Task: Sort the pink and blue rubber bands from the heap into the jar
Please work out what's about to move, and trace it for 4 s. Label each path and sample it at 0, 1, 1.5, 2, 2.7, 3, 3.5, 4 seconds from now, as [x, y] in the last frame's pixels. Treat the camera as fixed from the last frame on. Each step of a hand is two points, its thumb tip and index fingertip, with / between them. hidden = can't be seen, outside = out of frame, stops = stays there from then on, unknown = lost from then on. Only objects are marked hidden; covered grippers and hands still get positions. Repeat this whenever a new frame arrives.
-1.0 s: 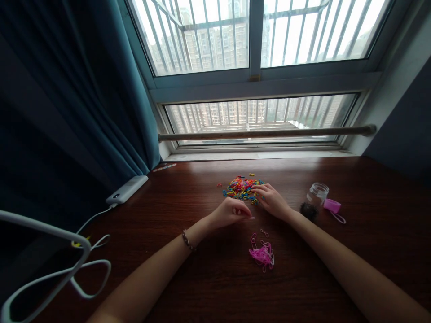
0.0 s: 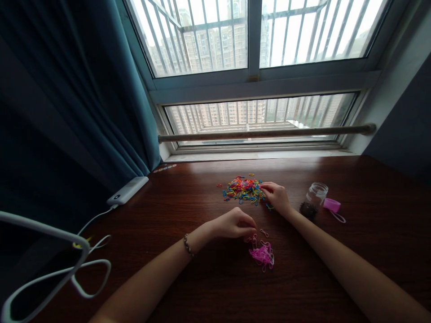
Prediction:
left hand: [255, 233]/[256, 235] [241, 187]/[242, 187] [238, 185]/[237, 185] [246, 188]/[244, 188] [239, 193]/[238, 195] [240, 190]/[238, 191] [236, 186]/[236, 189] [234, 183]/[235, 185]
right hand: [262, 188]/[258, 187] [254, 223]/[255, 221] [251, 216]/[252, 215] [255, 195]/[257, 197] [249, 190]/[242, 186] [252, 185]/[247, 185] [251, 185]/[248, 187] [250, 189]/[251, 189]

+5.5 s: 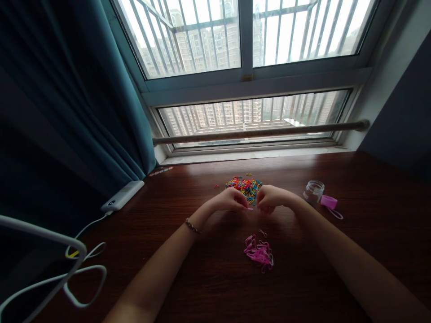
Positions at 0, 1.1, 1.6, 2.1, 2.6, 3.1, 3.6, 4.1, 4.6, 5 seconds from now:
left hand: [247, 211]/[248, 209] [229, 190]/[236, 189] [229, 190]/[237, 186] [227, 187]/[232, 185] [225, 185]/[229, 182] [225, 184]/[228, 180] [223, 182]/[224, 181] [225, 186]/[226, 186] [223, 182]/[224, 182] [222, 182]/[222, 182]
right hand: [258, 210]/[258, 211] [264, 187]/[259, 189] [254, 189]/[252, 190] [259, 184]/[256, 186] [258, 185]/[258, 183] [263, 184]/[260, 180] [260, 188]/[255, 187] [260, 185]/[258, 186] stops

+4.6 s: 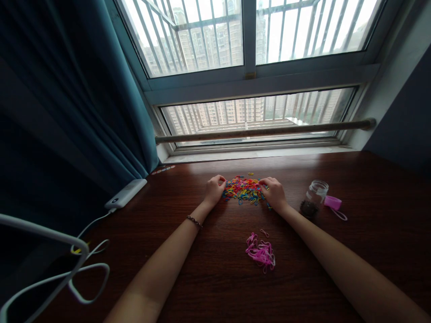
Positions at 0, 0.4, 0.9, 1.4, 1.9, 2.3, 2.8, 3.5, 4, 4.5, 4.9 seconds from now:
pink rubber band: hidden [259, 184] [253, 187] [250, 208] hidden hidden hidden hidden hidden hidden hidden
pink rubber band: hidden hidden hidden [228, 181] [245, 203] [246, 203] [255, 210] [260, 241] hidden hidden hidden
left hand: [225, 181]/[226, 181] [224, 181]/[224, 181] [227, 181]/[228, 181] [228, 181]/[229, 180] [249, 198]/[248, 201] [246, 205]/[249, 208] [255, 214]/[256, 214] [260, 246]/[269, 244] [230, 184]/[232, 185] stops
right hand: [262, 185]/[259, 185] [260, 184]/[259, 185] [254, 186]/[253, 186] [252, 211]/[250, 210] [256, 189]/[256, 190] [256, 190]/[256, 191] [264, 180]/[260, 179] [262, 181]/[260, 180] [261, 181]/[263, 182] [259, 184]/[260, 184] [257, 185]/[259, 185]

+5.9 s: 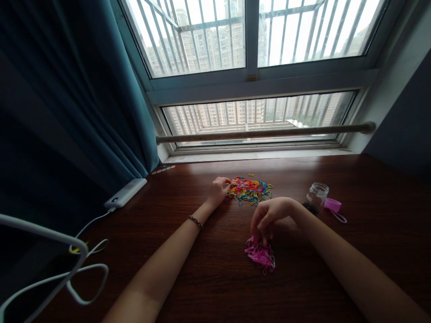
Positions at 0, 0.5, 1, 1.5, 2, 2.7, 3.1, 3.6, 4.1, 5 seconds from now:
pink rubber band: [230, 183] [242, 188] [260, 245] hidden hidden hidden hidden hidden hidden hidden
pink rubber band: hidden hidden hidden hidden hidden hidden [262, 181] [258, 224] hidden hidden
pink rubber band: hidden hidden hidden hidden hidden hidden hidden [231, 181] [248, 199] hidden
left hand: [231, 184]/[231, 184] [241, 190]/[243, 190] [260, 247]/[264, 248] [239, 190]/[244, 188] [234, 188]/[238, 182] [234, 188]/[237, 185] [233, 185]/[234, 184] [230, 181]/[233, 180] [248, 202]/[249, 199] [235, 189]/[236, 188]
right hand: [263, 231]/[254, 238] [254, 191]/[253, 192] [257, 192]/[251, 187] [260, 187]/[259, 191] [256, 189]/[254, 188] [256, 189]/[254, 186] [262, 181]/[259, 181] [265, 223]/[256, 223] [253, 190]/[250, 188] [259, 193]/[251, 190]

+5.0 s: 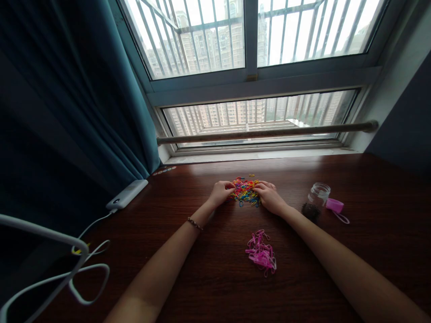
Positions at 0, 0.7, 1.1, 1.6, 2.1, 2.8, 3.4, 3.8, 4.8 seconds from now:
pink rubber band: hidden hidden hidden [240, 187] [254, 209] [258, 220] hidden hidden hidden
left hand: [236, 189]/[237, 189] [239, 195]/[242, 197] [239, 195]/[242, 194] [239, 190]/[241, 189] [255, 213]/[256, 212] [255, 218]/[261, 220] [228, 183]/[229, 183] [237, 191]/[241, 191] [232, 189]/[234, 189]
right hand: [260, 194]/[252, 191] [260, 186]/[259, 185] [251, 201]/[251, 199] [259, 201]/[256, 204] [262, 190]/[260, 190] [266, 195]/[262, 197] [262, 192]/[260, 194] [261, 187]/[259, 186] [256, 222]/[250, 222]

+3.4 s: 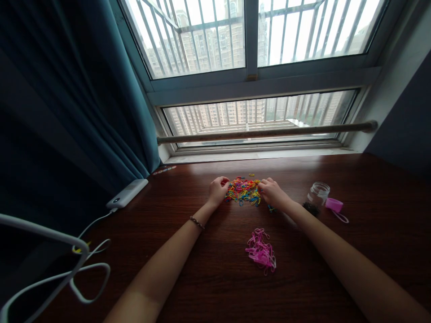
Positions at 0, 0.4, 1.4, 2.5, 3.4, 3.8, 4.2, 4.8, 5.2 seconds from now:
pink rubber band: hidden hidden [233, 186] [254, 233] hidden hidden hidden hidden hidden
pink rubber band: hidden hidden hidden hidden hidden hidden hidden [233, 183] [256, 201]
left hand: [228, 183]/[229, 182] [237, 190]/[241, 190] [232, 188]/[234, 188] [254, 236]/[255, 235] [236, 190]/[236, 192] [236, 190]/[235, 192] [236, 190]/[234, 191] [233, 183]/[233, 182] [255, 209]/[259, 209]
right hand: [262, 192]/[260, 193] [261, 186]/[259, 186] [256, 221]/[251, 221] [259, 192]/[261, 192] [262, 181]/[263, 183] [261, 181]/[263, 182] [260, 179]/[261, 179] [259, 220]/[250, 220] [262, 181]/[263, 181]

